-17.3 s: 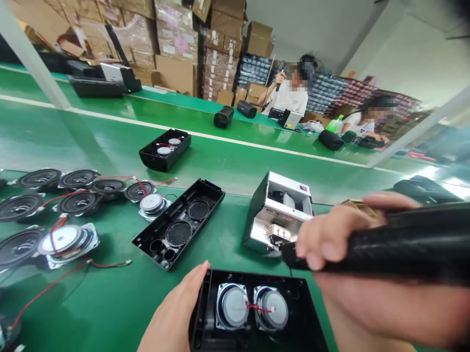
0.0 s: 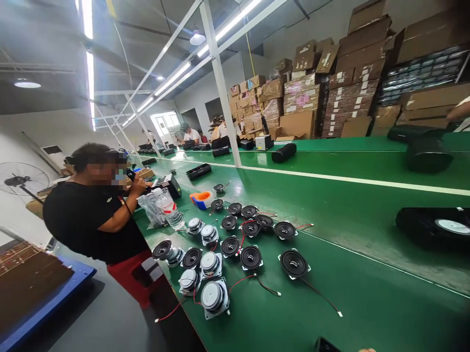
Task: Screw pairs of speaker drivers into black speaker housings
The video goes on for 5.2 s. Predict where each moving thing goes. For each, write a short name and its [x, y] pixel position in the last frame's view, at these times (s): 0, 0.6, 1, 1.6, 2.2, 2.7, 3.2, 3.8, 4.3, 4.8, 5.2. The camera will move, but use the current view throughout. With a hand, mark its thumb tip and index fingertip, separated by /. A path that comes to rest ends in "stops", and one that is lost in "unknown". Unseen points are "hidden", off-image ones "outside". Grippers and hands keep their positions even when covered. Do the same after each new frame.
black speaker housing: [328, 345] outside outside outside outside outside outside outside outside outside outside

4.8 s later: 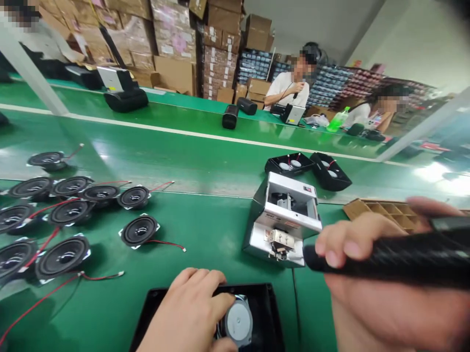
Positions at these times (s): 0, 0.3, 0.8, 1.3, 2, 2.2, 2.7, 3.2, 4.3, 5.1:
black electric screwdriver: [359, 232] [382, 215] [380, 217] outside outside outside outside outside [393, 229] [360, 241]
black speaker housing: [211, 321] [205, 321] [206, 327] [212, 333] [211, 330] [211, 332] [213, 338] [215, 337] [225, 327] [222, 329]
left hand: [230, 350]/[232, 311] [232, 346]/[233, 312] [233, 343]/[234, 311] [233, 339]/[239, 311] [231, 332]/[238, 315] [233, 334]/[238, 315] [238, 345]/[237, 319] [238, 348]/[235, 323] [246, 338]/[250, 311] unknown

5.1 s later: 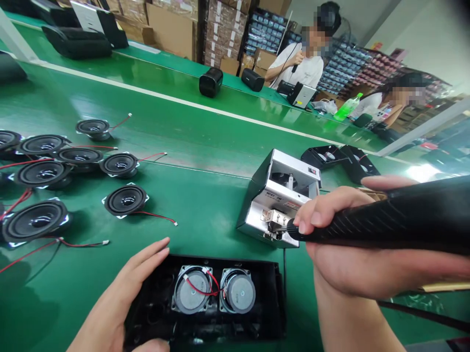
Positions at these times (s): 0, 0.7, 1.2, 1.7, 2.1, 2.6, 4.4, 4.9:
black electric screwdriver: [393, 217] [331, 242] [285, 261] [287, 260] [289, 244] outside outside hidden
black speaker housing: [211, 299] [208, 301] [204, 305] [207, 300] [209, 300] [208, 297] [200, 304] [204, 308]

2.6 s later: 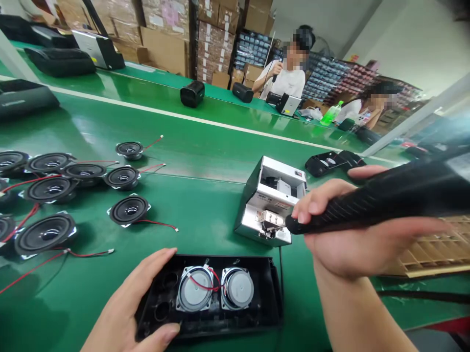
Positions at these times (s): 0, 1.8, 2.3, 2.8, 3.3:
black electric screwdriver: [389, 196] [256, 339] outside [331, 284] [388, 183]
black speaker housing: [211, 295] [203, 300] [207, 304] [216, 301] [217, 297]
left hand: [171, 309]/[168, 254] [185, 326]/[177, 256] [186, 328]/[176, 259] [169, 312]/[184, 265] [180, 305]/[201, 276]
right hand: outside/[357, 174] [268, 309]/[252, 293] outside unknown

